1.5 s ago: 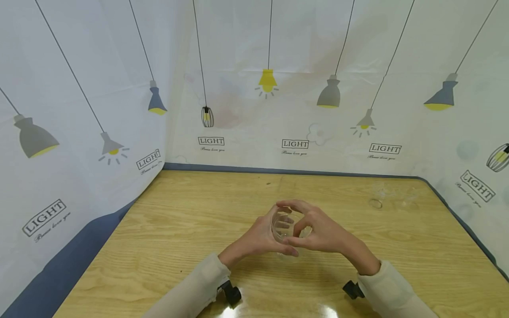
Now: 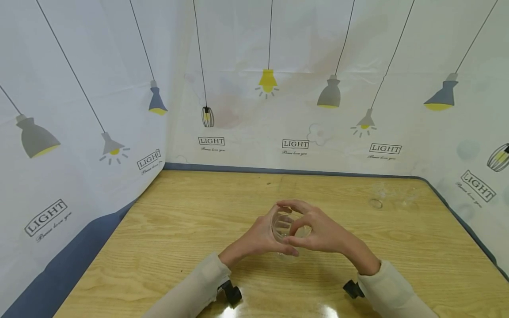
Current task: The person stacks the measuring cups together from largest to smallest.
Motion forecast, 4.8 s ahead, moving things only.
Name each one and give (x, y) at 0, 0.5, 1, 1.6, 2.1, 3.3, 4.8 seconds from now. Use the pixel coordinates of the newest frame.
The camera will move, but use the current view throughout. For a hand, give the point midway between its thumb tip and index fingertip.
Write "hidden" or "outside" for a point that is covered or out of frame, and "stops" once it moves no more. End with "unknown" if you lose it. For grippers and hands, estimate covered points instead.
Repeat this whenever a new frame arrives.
right hand: (286, 238) (284, 223) (307, 194) (333, 179) (350, 180) (370, 181) (375, 185)

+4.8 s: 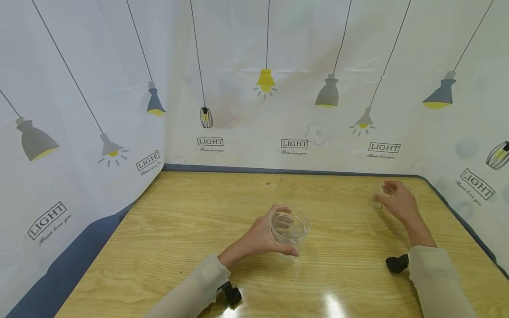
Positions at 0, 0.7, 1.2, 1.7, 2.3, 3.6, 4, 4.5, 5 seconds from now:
small clear measuring cup: (381, 197) (380, 197) (380, 197) (379, 195) (375, 192) (366, 189) (365, 188) (362, 188) (361, 186)
right hand: (374, 185) (372, 185) (372, 186) (369, 183) (364, 180) (356, 178) (354, 177) (352, 177) (349, 176)

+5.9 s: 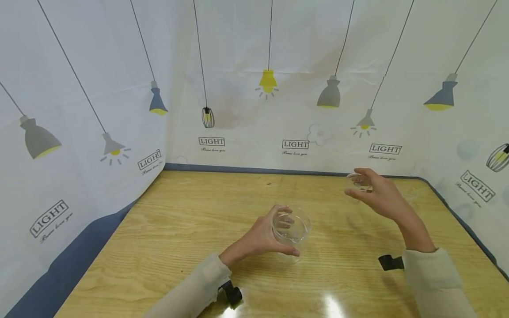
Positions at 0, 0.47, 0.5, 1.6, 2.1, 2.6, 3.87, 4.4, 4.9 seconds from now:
small clear measuring cup: (357, 187) (355, 187) (355, 187) (346, 188) (343, 188) (341, 189) (336, 191) (332, 193) (329, 195)
right hand: (345, 178) (343, 178) (343, 178) (333, 181) (331, 181) (329, 182) (323, 184) (320, 186) (317, 188)

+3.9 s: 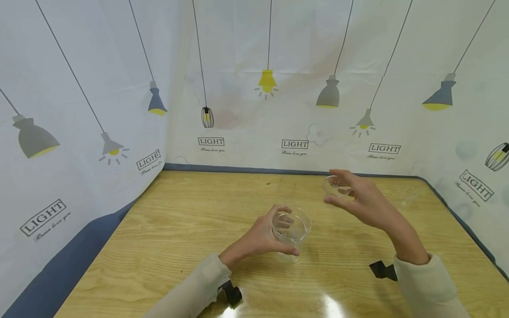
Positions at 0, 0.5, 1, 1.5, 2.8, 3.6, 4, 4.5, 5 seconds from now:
small clear measuring cup: (336, 191) (332, 192) (329, 194) (327, 196) (320, 199) (315, 202) (312, 203) (309, 205) (306, 207)
right hand: (323, 184) (320, 186) (316, 188) (314, 189) (307, 193) (303, 195) (300, 197) (298, 199) (295, 201)

